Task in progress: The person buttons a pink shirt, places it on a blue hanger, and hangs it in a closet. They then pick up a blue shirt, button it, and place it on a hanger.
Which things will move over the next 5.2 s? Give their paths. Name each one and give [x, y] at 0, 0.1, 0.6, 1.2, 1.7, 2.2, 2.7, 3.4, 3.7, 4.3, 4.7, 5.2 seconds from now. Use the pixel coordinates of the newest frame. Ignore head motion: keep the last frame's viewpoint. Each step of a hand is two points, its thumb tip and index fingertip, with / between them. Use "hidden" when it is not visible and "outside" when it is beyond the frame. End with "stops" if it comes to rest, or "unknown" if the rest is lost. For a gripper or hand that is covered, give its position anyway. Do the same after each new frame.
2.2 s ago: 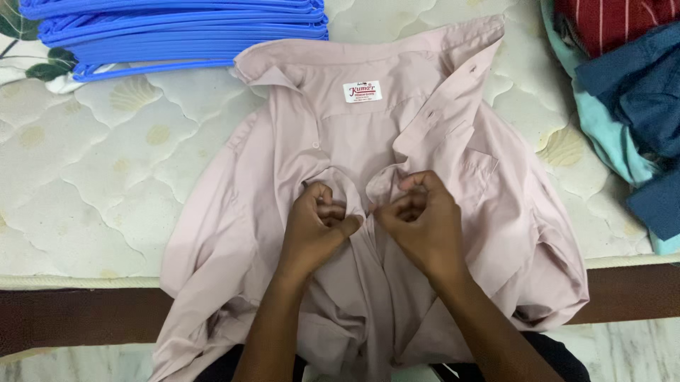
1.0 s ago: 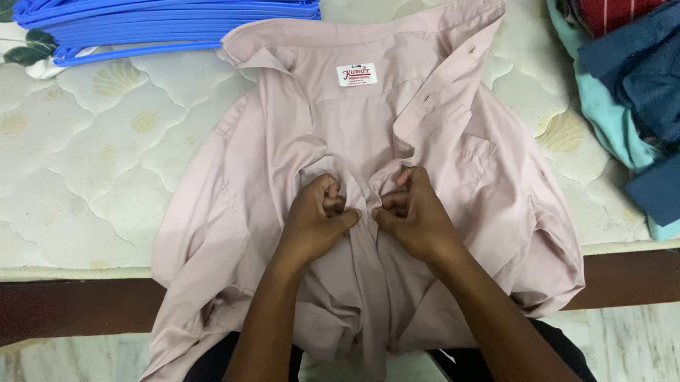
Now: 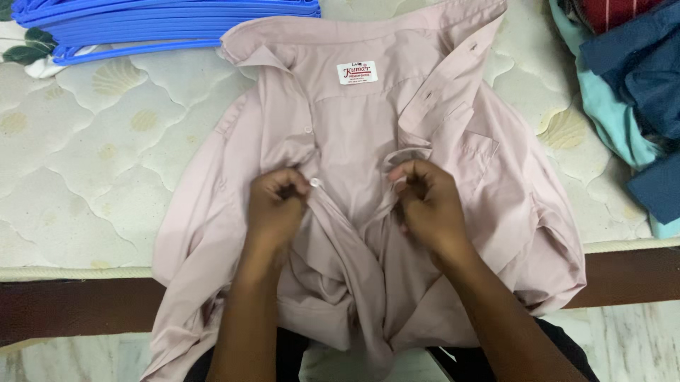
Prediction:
left hand: [303, 199]/[305, 195] [292, 177]/[281, 190] [293, 163]/[282, 184] [333, 166]/[305, 206] [366, 224]/[339, 228] [355, 219]/[344, 223] [365, 221]/[351, 222] [354, 219]/[335, 225] [355, 219]/[335, 224] [335, 204]/[331, 218] [262, 173]/[277, 179] [256, 155]/[261, 198]
right hand: [397, 184]/[390, 181] [409, 168]/[408, 164] [379, 179]/[403, 188] [361, 204]/[364, 205] [373, 210]/[383, 194] [371, 217]/[382, 193] [371, 213]/[392, 188] [374, 213]/[394, 188] [372, 209]/[394, 187] [377, 206]/[398, 178] [421, 176]/[440, 156] [411, 166]/[425, 153]

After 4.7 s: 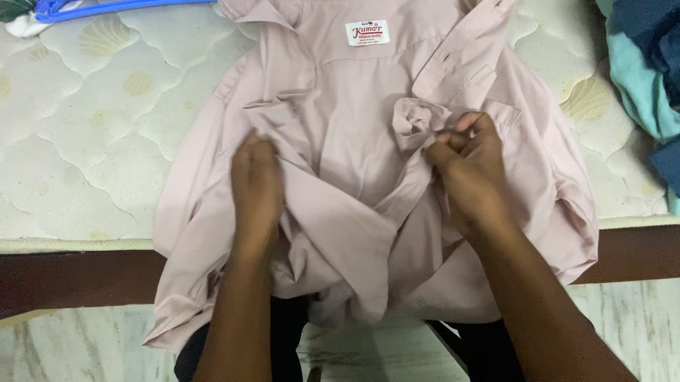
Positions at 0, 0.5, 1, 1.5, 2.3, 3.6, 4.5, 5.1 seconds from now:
pink button-up shirt: [369, 164] [368, 168] [365, 163] [367, 154] [370, 136] [420, 68] stops
left hand: [261, 140]/[277, 148] [255, 119]/[260, 167] [264, 142]/[235, 116] [162, 107]/[169, 126] [116, 146]/[44, 166] outside unknown
right hand: [431, 148]/[453, 126] [422, 136]/[438, 123] [439, 149]/[433, 120] [481, 107]/[454, 121] [595, 110]/[623, 113] [400, 123]/[399, 109] [404, 124]/[401, 111] [410, 119]/[407, 104]

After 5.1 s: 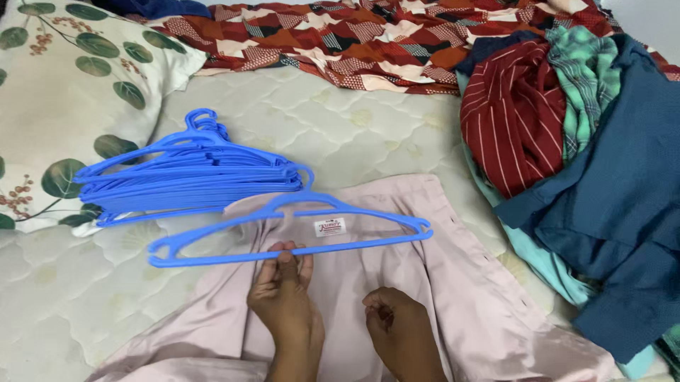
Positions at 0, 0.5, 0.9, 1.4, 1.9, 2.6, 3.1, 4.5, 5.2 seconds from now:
pink button-up shirt: [348, 299] [348, 299] [355, 303] [344, 307] [347, 316] [347, 317] [343, 318] [345, 330] [349, 337]
blue plastic hanger: [295, 218] [285, 223] [311, 222] [318, 224] [316, 227] [321, 227] [329, 233] [337, 248] [350, 245]
left hand: [285, 253]/[284, 243] [273, 266]/[273, 258] [303, 268]/[310, 266] [304, 263]/[306, 258] [300, 266]/[305, 263] [305, 269]/[316, 278] [318, 272]/[327, 284] [262, 255]/[251, 247] [220, 316]/[237, 307]
right hand: [372, 314]/[368, 302] [416, 286]/[418, 274] [435, 285]/[440, 267] [415, 287]/[407, 284] [395, 320]/[383, 307] [418, 259]/[452, 239] [405, 287]/[403, 277] [396, 285]/[393, 267] [398, 289]/[399, 270]

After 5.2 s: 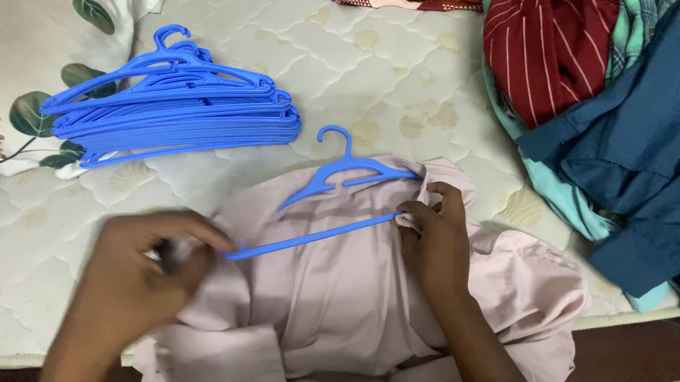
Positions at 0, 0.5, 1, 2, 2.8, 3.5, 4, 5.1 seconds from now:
pink button-up shirt: [351, 278] [363, 282] stops
left hand: [204, 258]/[223, 247] [328, 308]/[338, 294] [297, 229]/[260, 220] [329, 241]/[315, 218] [347, 234]/[331, 239] [361, 245]/[345, 222] [354, 236]/[349, 226] [355, 233]/[352, 234]
right hand: [400, 227]/[402, 208] [401, 234]/[403, 213] [414, 224]/[421, 199] [417, 222]/[417, 197] [380, 232]/[412, 198] [387, 229]/[400, 233] [371, 240]/[376, 239] [379, 238]/[379, 201]

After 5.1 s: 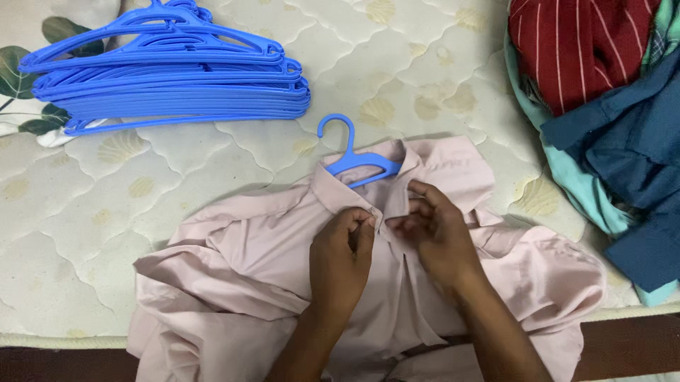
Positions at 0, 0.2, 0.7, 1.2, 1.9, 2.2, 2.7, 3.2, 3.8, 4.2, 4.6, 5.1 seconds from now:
left hand: [373, 218]/[368, 220] [371, 219]/[369, 220] [372, 215]/[370, 218] [377, 220]/[380, 224] [377, 221]/[382, 229] [378, 222]/[379, 228] [391, 235]/[378, 222] [383, 240]/[380, 223] [376, 218]/[370, 207] [373, 217]/[368, 218] [385, 224]/[390, 227] [383, 224]/[389, 229]
right hand: [397, 225]/[398, 185] [384, 242]/[408, 218] [399, 214]/[398, 216] [388, 224]/[394, 214] [385, 226]/[386, 223] [385, 228]/[383, 225] [394, 231]/[379, 223] [382, 228]/[384, 226] [391, 225]/[398, 218] [388, 230]/[401, 214] [392, 220]/[403, 211] [391, 224]/[396, 209]

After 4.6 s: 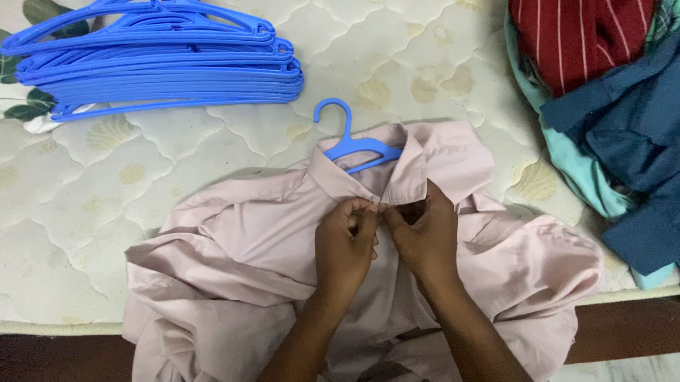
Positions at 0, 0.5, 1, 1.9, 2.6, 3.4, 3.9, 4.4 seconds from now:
left hand: [374, 208]/[380, 211] [373, 209]/[380, 214] [371, 204]/[374, 210] [378, 210]/[374, 207] [369, 203]/[369, 207] [368, 202]/[371, 207] [366, 199]/[368, 203] [344, 203]/[337, 198]
right hand: [382, 205]/[393, 195] [381, 208]/[386, 194] [382, 211]/[389, 193] [396, 217]/[388, 195] [384, 210]/[383, 199] [381, 205]/[393, 207] [381, 202]/[391, 192] [406, 205]/[401, 197]

